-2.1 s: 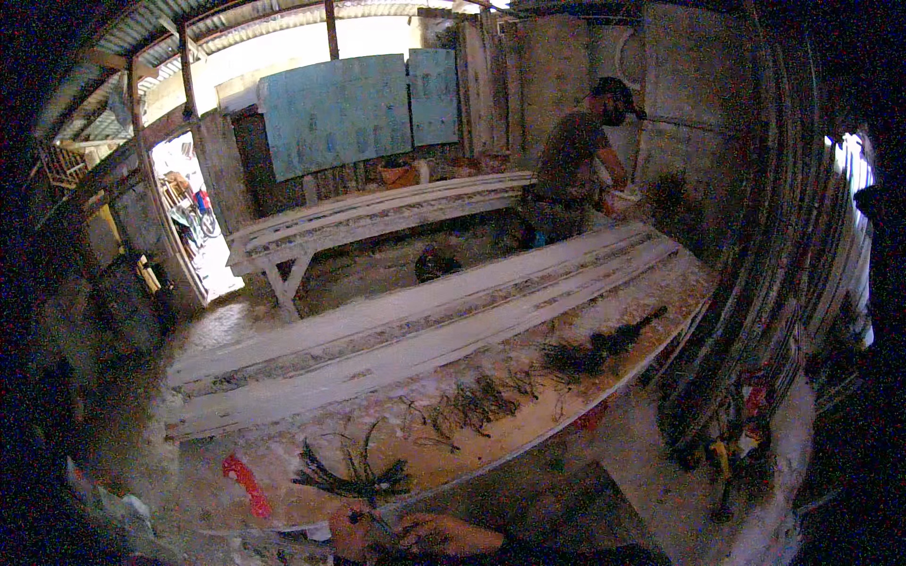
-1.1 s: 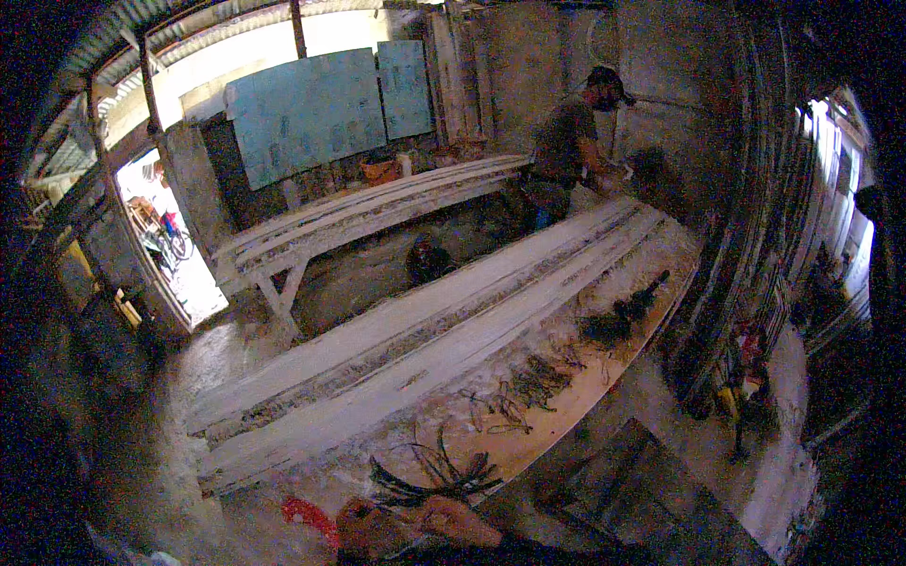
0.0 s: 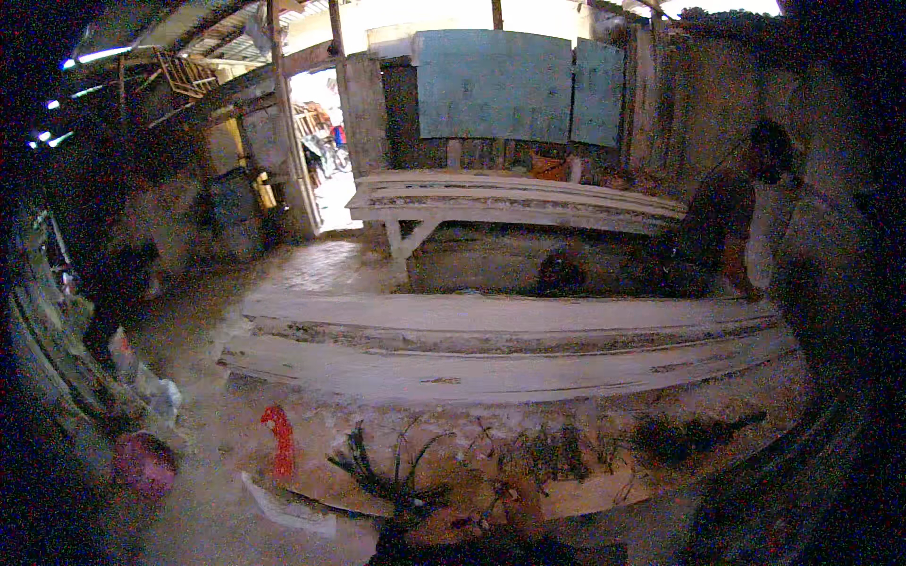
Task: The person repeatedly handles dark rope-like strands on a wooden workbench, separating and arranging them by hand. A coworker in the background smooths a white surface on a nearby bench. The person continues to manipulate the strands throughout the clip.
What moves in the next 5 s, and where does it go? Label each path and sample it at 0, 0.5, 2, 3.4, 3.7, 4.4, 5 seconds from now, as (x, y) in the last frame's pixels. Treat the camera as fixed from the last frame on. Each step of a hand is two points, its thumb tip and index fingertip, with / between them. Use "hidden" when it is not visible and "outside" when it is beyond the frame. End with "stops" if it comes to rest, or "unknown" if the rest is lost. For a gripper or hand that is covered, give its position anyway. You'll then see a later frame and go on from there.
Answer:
dark fiber strand (first): (478, 518) (443, 514) (487, 475) (548, 466) hidden hidden hidden
dark fiber strand (second): (420, 454) (420, 454) (420, 454) (420, 454) (425, 437) (471, 487) (478, 463)
left hand: (479, 536)/(483, 526) (438, 507)/(436, 500) (459, 476)/(460, 473) (411, 470)/(402, 465) (417, 474)/(407, 470) (443, 484)/(449, 480) (415, 468)/(413, 464)
right hand: (494, 491)/(501, 474) (462, 541)/(455, 528) (510, 478)/(507, 475) (536, 486)/(536, 471) (518, 506)/(512, 489) (492, 494)/(492, 472) (545, 466)/(536, 475)

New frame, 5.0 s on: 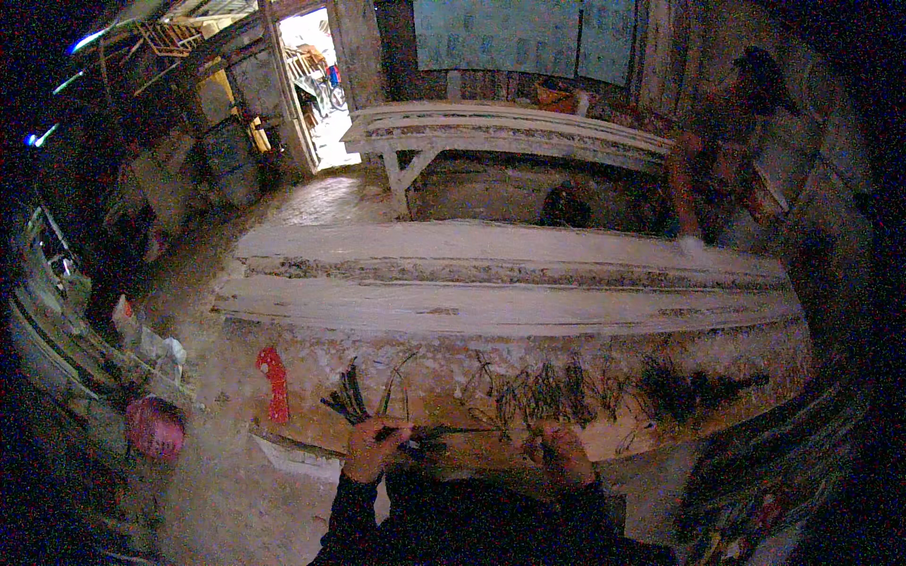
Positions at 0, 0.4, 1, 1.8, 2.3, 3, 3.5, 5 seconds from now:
dark fiber strand (second): (474, 430) (523, 421) (485, 372) (471, 390) (487, 407) (456, 410) (451, 396) (467, 420)
left hand: (407, 434)/(406, 429) (417, 436)/(414, 433) (462, 440)/(463, 436) (474, 450)/(474, 450) (473, 454)/(468, 451) (463, 447)/(461, 445) (464, 443)/(464, 441) (463, 455)/(455, 451)
right hand: (548, 434)/(537, 442) (584, 424)/(579, 413) (517, 437)/(520, 437) (487, 448)/(493, 442) (483, 452)/(485, 447) (477, 466)/(472, 456) (479, 455)/(481, 452) (477, 451)/(475, 453)

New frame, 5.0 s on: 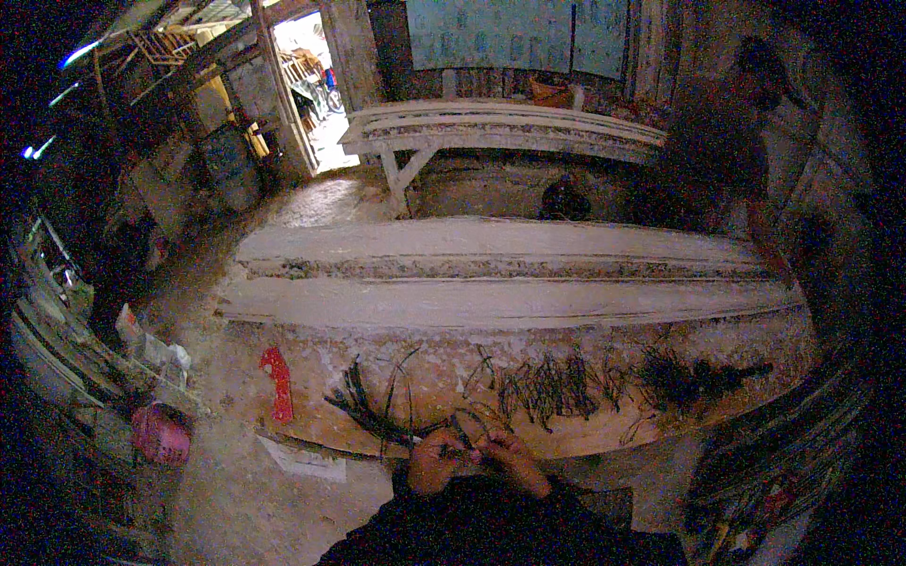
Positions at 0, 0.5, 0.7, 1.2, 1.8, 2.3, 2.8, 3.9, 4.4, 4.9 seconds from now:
dark fiber strand (second): (469, 416) (475, 419) (483, 424) (487, 425) (496, 427) (477, 455) (474, 451) (469, 461) (465, 451) (464, 453)

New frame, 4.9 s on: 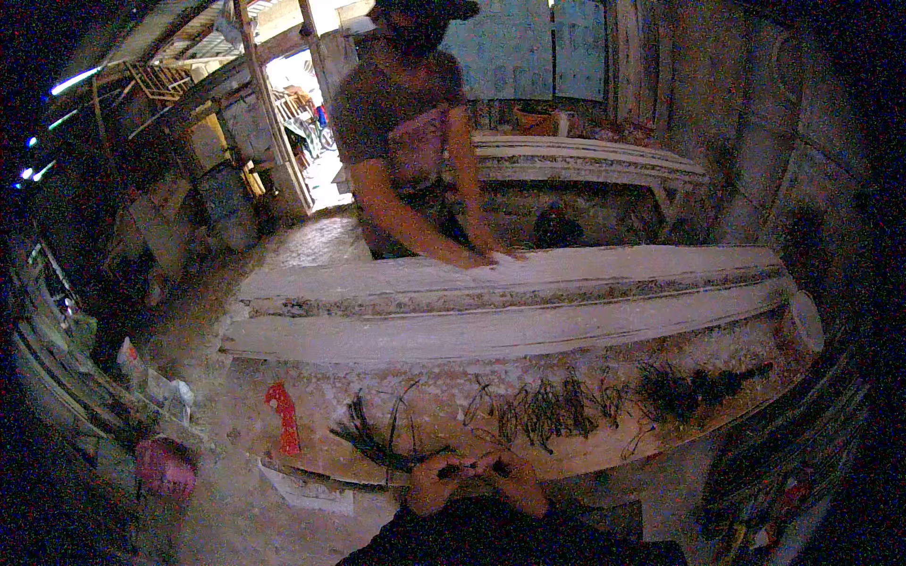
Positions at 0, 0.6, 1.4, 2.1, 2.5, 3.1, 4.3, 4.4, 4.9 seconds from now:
dark fiber strand (second): (469, 468) (469, 472) (459, 466) (462, 475) (461, 477) (468, 499) (468, 477) stops
left hand: (472, 471)/(466, 463) (467, 475)/(465, 471) (440, 457)/(440, 453) (450, 476)/(451, 469) (457, 479)/(460, 469) (469, 507)/(476, 496) (453, 470)/(454, 459) stops
right hand: (481, 469)/(481, 468) (477, 476)/(478, 469) (473, 473)/(474, 473) (468, 482)/(467, 471) (470, 485)/(467, 479) (474, 511)/(468, 508) (486, 497)/(484, 480) (486, 497)/(482, 481) (484, 498)/(475, 492)

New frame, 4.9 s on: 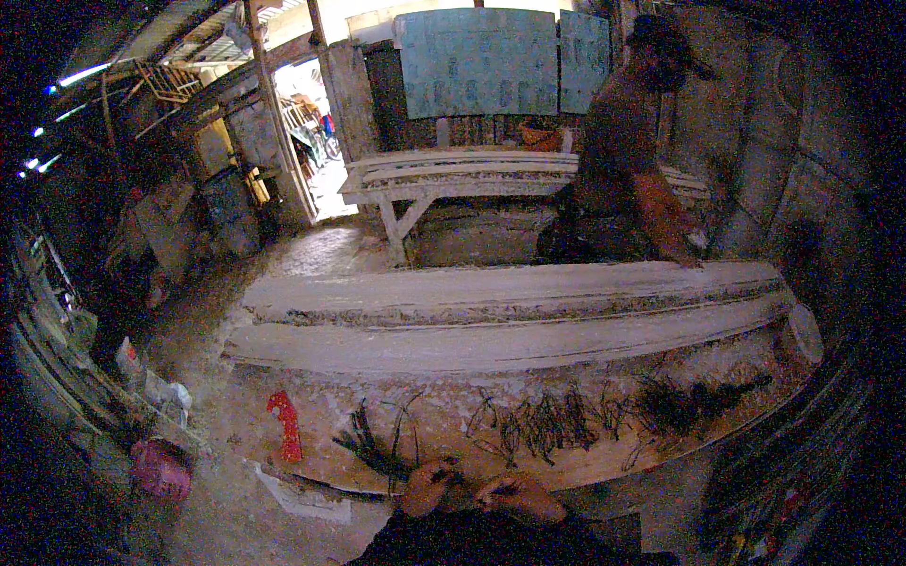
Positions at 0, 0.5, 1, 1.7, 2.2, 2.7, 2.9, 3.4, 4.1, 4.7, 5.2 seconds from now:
dark fiber strand (second): (469, 488) (504, 485) (457, 478) (485, 484) (474, 471) (456, 480) (464, 481) (484, 473) (456, 483) (501, 482) (446, 480)
left hand: (454, 475)/(454, 470) (494, 514)/(498, 504) (436, 462)/(436, 457) (479, 497)/(481, 488) (456, 475)/(447, 473) (440, 475)/(439, 469) (454, 484)/(454, 476) (475, 496)/(466, 494) (448, 477)/(444, 472) (491, 513)/(494, 507) (441, 468)/(437, 465)
right hand: (486, 503)/(477, 497) (503, 469)/(506, 457) (476, 500)/(470, 486) (490, 478)/(488, 465) (494, 473)/(493, 462) (478, 516)/(471, 508) (481, 502)/(479, 494) (494, 466)/(494, 459) (473, 511)/(465, 506) (503, 462)/(501, 457) (472, 515)/(463, 511)

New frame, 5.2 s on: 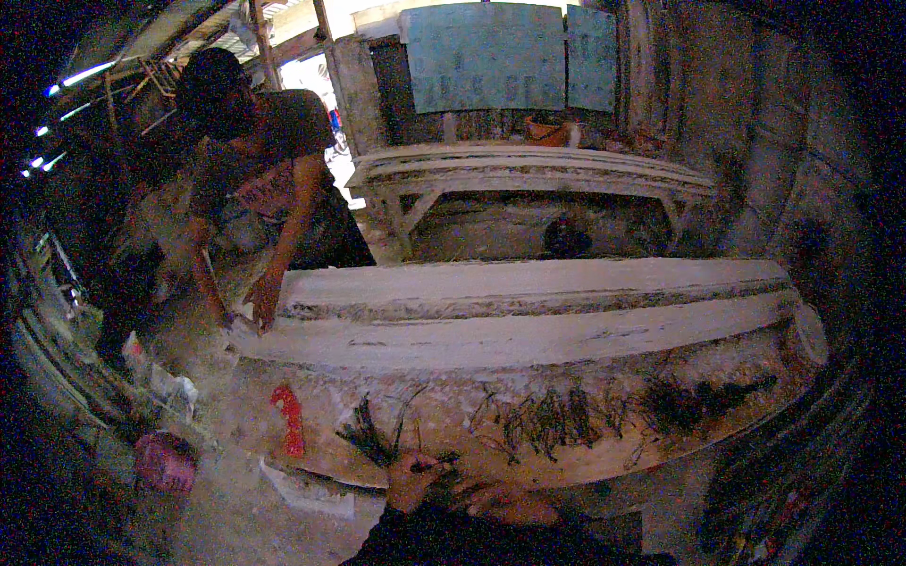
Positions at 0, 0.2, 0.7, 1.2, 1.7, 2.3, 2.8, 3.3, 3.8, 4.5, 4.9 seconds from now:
dark fiber strand (second): (449, 478) (461, 488) (516, 488) (496, 494) (472, 521) (462, 527) (433, 521) (575, 463) hidden hidden hidden
dark fiber strand (third): (402, 415) (402, 415) (402, 415) (402, 415) (402, 415) (402, 415) (402, 415) (402, 415) (412, 446) (467, 505) (485, 497)
left hand: (444, 466)/(440, 463) (450, 479)/(447, 473) (499, 516)/(507, 503) (494, 535)/(500, 526) (443, 524)/(445, 520) (419, 525)/(416, 523) (405, 501)/(402, 498) (386, 486)/(375, 474) (386, 478)/(381, 468) (412, 518)/(417, 508) (402, 513)/(404, 508)
right hand: (475, 514)/(466, 510) (482, 511)/(475, 511) (510, 474)/(520, 471) (502, 482)/(503, 479) (499, 524)/(496, 515) (502, 539)/(494, 533) (465, 551)/(461, 535) (565, 481)/(575, 466) (510, 510)/(509, 496) (494, 528)/(493, 513) (553, 510)/(543, 504)

